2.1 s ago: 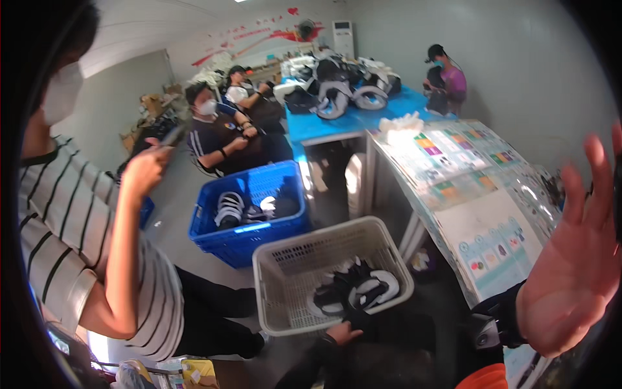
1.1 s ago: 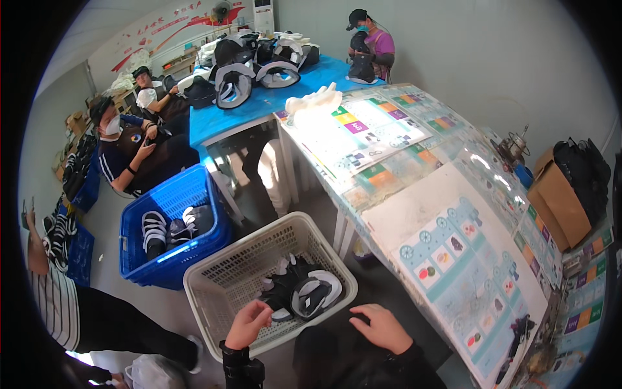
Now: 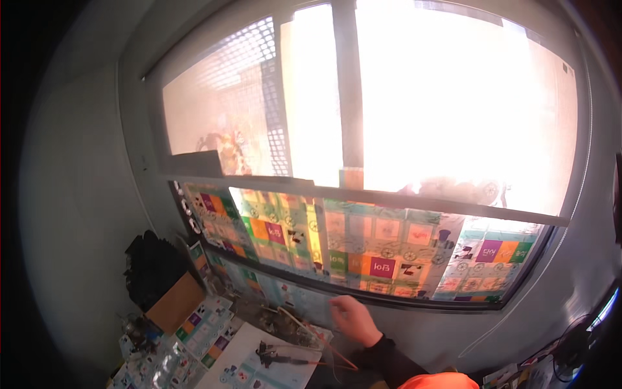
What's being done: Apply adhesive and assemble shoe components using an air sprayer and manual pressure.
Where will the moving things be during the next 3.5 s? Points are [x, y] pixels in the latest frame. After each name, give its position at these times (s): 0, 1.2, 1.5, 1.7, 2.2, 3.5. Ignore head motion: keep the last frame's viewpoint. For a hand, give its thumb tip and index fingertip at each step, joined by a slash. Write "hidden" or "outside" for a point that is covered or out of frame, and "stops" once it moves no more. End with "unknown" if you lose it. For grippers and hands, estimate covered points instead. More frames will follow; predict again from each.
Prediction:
colorful train poster sheet: [391, 248] [415, 255] [446, 256] [452, 241] [473, 255] [397, 254]
left hand: outside [289, 362]/[290, 365] [290, 372]/[291, 377] [300, 386]/[301, 388] [311, 381]/[312, 382] [349, 295]/[337, 274]
right hand: [335, 307]/[334, 300] [463, 270]/[465, 276] [493, 275]/[495, 277] [499, 277]/[497, 278] [506, 281]/[506, 277] [454, 277]/[451, 281]

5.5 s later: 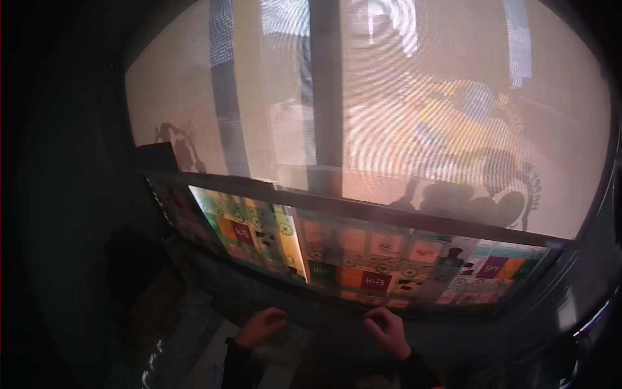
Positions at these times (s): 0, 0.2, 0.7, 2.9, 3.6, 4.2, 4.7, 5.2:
left hand: [279, 317]/[280, 312] [231, 367]/[231, 359] unknown
right hand: [367, 319]/[368, 315] [275, 362]/[266, 351] unknown

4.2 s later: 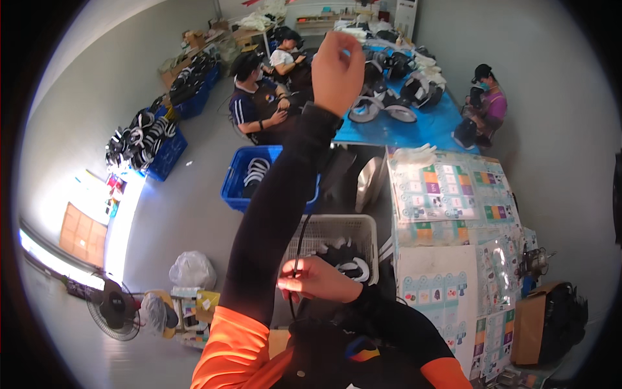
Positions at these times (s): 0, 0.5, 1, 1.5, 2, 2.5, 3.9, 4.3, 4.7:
black shoe upper with gray lining: [352, 269] [352, 269] [352, 269] [346, 276] [345, 271] [375, 265] [397, 310] [380, 318] [371, 344]
left hand: [357, 48]/[354, 45] [265, 189]/[272, 192] [307, 282]/[305, 285] [326, 287]/[321, 289] [324, 272]/[321, 271] [359, 245]/[360, 242] [406, 286]/[403, 287] [377, 303]/[378, 302] [365, 307]/[365, 300]
right hand: [280, 282]/[285, 286] [422, 270]/[418, 267] [407, 304]/[403, 304] [371, 322]/[369, 323] [375, 317]/[374, 316] [407, 271]/[423, 254] [419, 317]/[420, 316] [402, 334]/[402, 334] [396, 360]/[396, 359]

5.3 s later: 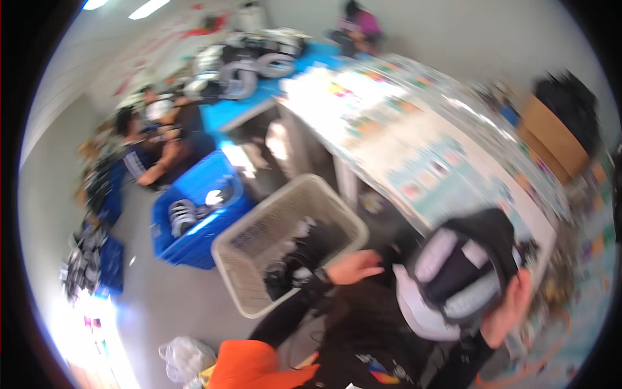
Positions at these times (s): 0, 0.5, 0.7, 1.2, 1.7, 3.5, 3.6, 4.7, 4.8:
black shoe upper with gray lining: [457, 274] [428, 258] [422, 237] [400, 204] [456, 182] [456, 183] [454, 184] [439, 190] [437, 189]
left hand: [373, 273]/[371, 263] [395, 234]/[399, 223] [392, 206]/[394, 204] [413, 170]/[422, 178] [423, 156]/[429, 154] [432, 154]/[422, 143] [431, 154]/[422, 146] [421, 178]/[429, 164] [421, 170]/[427, 160]
right hand: [513, 277]/[515, 265] [480, 245]/[478, 236] [470, 229]/[472, 217] [471, 224]/[477, 212] [463, 240]/[474, 217] [432, 216]/[439, 207] [432, 217]/[439, 208] [515, 261]/[523, 258] [525, 259]/[529, 258]

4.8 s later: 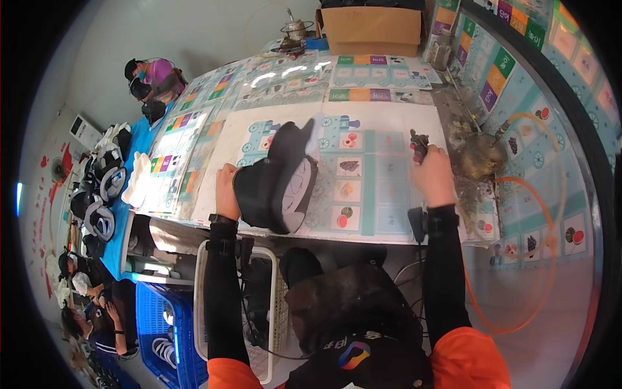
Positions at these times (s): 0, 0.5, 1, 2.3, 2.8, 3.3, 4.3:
black shoe upper with gray lining: [277, 180] [273, 174] [273, 179] [279, 183] [278, 185] [263, 133] [258, 185]
adhesive spray gun with orange hose: [419, 147] [338, 188] [332, 211] [326, 216] [339, 215] [355, 193] [315, 203]
left hand: [248, 180]/[245, 167] [252, 184]/[251, 169] [253, 186]/[254, 169] [243, 167]/[251, 168] [242, 174]/[248, 165] [221, 152]/[216, 130] [226, 175]/[229, 161]
right hand: [421, 160]/[426, 155] [343, 206]/[339, 198] [339, 220]/[336, 215] [335, 232]/[333, 223] [348, 226]/[347, 221] [364, 218]/[355, 204] [324, 216]/[323, 207]

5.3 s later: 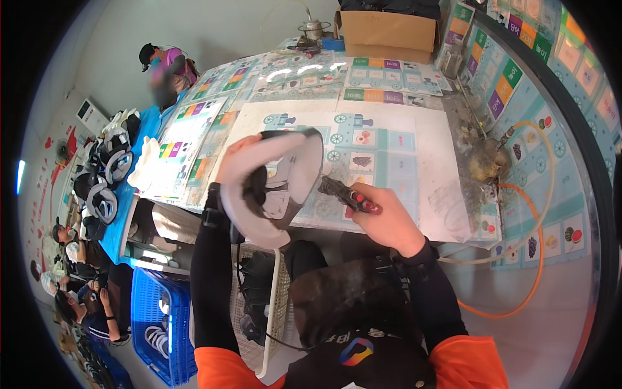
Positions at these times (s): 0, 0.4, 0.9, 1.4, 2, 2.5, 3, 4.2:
black shoe upper with gray lining: [272, 185] [273, 186] [268, 193] [265, 207] [268, 209] [223, 195] [221, 248] [227, 296]
adhesive spray gun with orange hose: [347, 195] [336, 185] [324, 207] [315, 213] [319, 237] [390, 147] [384, 161] [384, 161]
left hand: [257, 137]/[267, 143] [248, 155]/[249, 158] [245, 160]/[245, 164] [238, 169]/[242, 169] [237, 169]/[241, 169] [175, 171]/[173, 156] [178, 241]/[185, 237] [205, 283]/[194, 269]
right hand: [356, 210]/[355, 203] [347, 197]/[343, 188] [332, 217]/[331, 211] [323, 226]/[321, 218] [329, 249]/[323, 242] [388, 161]/[392, 146] [313, 278]/[323, 267] [376, 230]/[379, 223]

